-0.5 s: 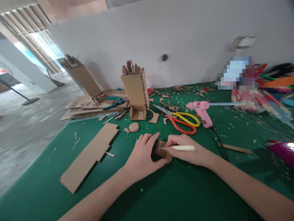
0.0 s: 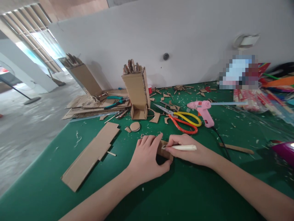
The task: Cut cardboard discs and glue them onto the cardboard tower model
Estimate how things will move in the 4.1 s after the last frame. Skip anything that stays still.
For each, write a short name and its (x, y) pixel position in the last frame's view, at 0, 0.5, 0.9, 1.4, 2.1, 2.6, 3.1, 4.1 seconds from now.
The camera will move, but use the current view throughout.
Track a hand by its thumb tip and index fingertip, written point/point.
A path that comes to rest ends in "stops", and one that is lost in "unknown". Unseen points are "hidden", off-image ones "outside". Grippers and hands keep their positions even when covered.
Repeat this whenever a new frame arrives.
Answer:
white marker pen: (182, 147) (181, 148) (181, 147) (181, 147) (182, 147) (181, 148) (182, 147) (190, 134)
left hand: (169, 162)/(163, 135) (167, 160)/(164, 135) (163, 161)/(166, 135) (168, 159)/(163, 133) (171, 161)/(161, 133) (164, 160)/(163, 134) (165, 158)/(161, 133) (157, 154)/(166, 133)
right hand: (169, 149)/(171, 152) (167, 149)/(171, 153) (167, 149)/(171, 152) (167, 150)/(171, 152) (166, 151)/(171, 153) (166, 151)/(170, 153) (166, 151)/(170, 153) (175, 132)/(179, 137)

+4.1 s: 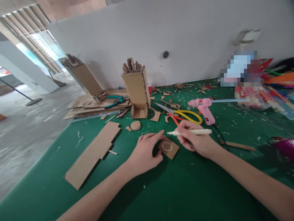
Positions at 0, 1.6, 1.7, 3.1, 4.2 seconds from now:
small cardboard piece with white drawn circle: (168, 147) (154, 122) (152, 113) (150, 96) (156, 98)
white marker pen: (191, 132) hidden hidden (155, 126) (155, 126)
scissors with red and yellow handles: (178, 115) (203, 109) (196, 110) (186, 119) (185, 120)
left hand: (158, 152)/(166, 131) (158, 132)/(150, 115) (157, 123)/(148, 107) (150, 102)/(148, 105) (158, 106)/(157, 105)
right hand: (176, 130)/(180, 135) (180, 125)/(188, 125) (178, 128)/(185, 128) (182, 131)/(179, 124) (181, 132)/(179, 127)

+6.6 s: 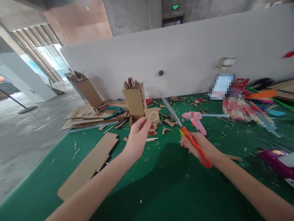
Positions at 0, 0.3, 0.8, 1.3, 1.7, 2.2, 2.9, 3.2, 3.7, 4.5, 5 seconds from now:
small cardboard piece with white drawn circle: (153, 116) (150, 113) (156, 116) (155, 117) (156, 118) (157, 118) (158, 119) (154, 119) (153, 122) stops
scissors with red and yellow handles: (184, 130) (181, 134) (181, 135) (180, 136) (179, 136) (180, 136) (182, 138) (178, 139) stops
left hand: (152, 119)/(155, 122) (149, 116)/(147, 114) (154, 120)/(148, 120) (155, 120)/(149, 123) (157, 122)/(152, 126) (159, 122)/(154, 126) (158, 124)/(153, 125) (159, 120)/(157, 122) (157, 123)/(156, 126) stops
right hand: (179, 138)/(186, 146) (177, 144)/(183, 150) (176, 146)/(178, 147) (175, 146)/(180, 148) (175, 145)/(181, 148) (175, 146)/(184, 150) (177, 146)/(187, 150) (174, 149)/(184, 151) (176, 154)/(180, 153) (175, 155)/(182, 154) (171, 150)/(181, 153)

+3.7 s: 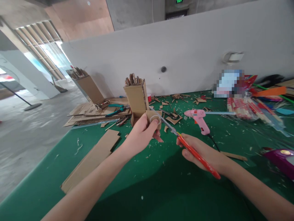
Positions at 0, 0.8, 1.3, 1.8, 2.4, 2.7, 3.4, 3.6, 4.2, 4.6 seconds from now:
left hand: (159, 120)/(158, 123) (160, 120)/(159, 125) (159, 119)/(159, 123) (162, 120)/(159, 127) (163, 120)/(159, 127) (164, 124)/(159, 131) (163, 124)/(157, 129) (163, 123)/(158, 127) (161, 119)/(158, 127) (161, 120)/(157, 129)
right hand: (178, 152)/(182, 151) (177, 152)/(184, 152) (174, 148)/(183, 151) (176, 149)/(181, 153) (175, 151)/(185, 154) (180, 155)/(181, 155) (179, 152)/(180, 151) (179, 151)/(184, 153) (184, 157)/(177, 153) (177, 151)/(184, 154)

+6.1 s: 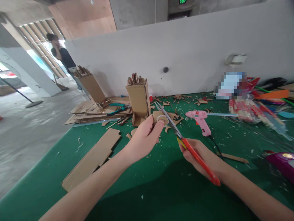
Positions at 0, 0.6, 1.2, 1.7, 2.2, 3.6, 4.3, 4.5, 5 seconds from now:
right hand: (178, 153)/(187, 156) (177, 151)/(187, 155) (181, 157)/(184, 156) (186, 157)/(178, 153) (182, 158)/(177, 153) (183, 157)/(179, 154) (176, 155)/(184, 155) (184, 158)/(180, 155) (177, 151)/(187, 156)

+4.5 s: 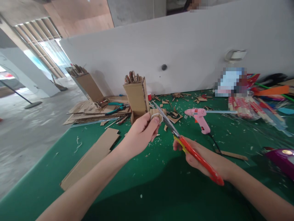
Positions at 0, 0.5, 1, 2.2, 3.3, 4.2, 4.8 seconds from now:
left hand: (160, 117)/(158, 128) (160, 119)/(155, 130) (160, 118)/(156, 129) (159, 118)/(156, 130) (159, 119)/(154, 130) (159, 119)/(152, 130) (159, 120)/(150, 131)
right hand: (182, 157)/(178, 154) (176, 150)/(185, 154) (174, 152)/(185, 155) (180, 155)/(182, 155) (177, 154)/(183, 156) (182, 158)/(175, 154) (178, 152)/(189, 156)

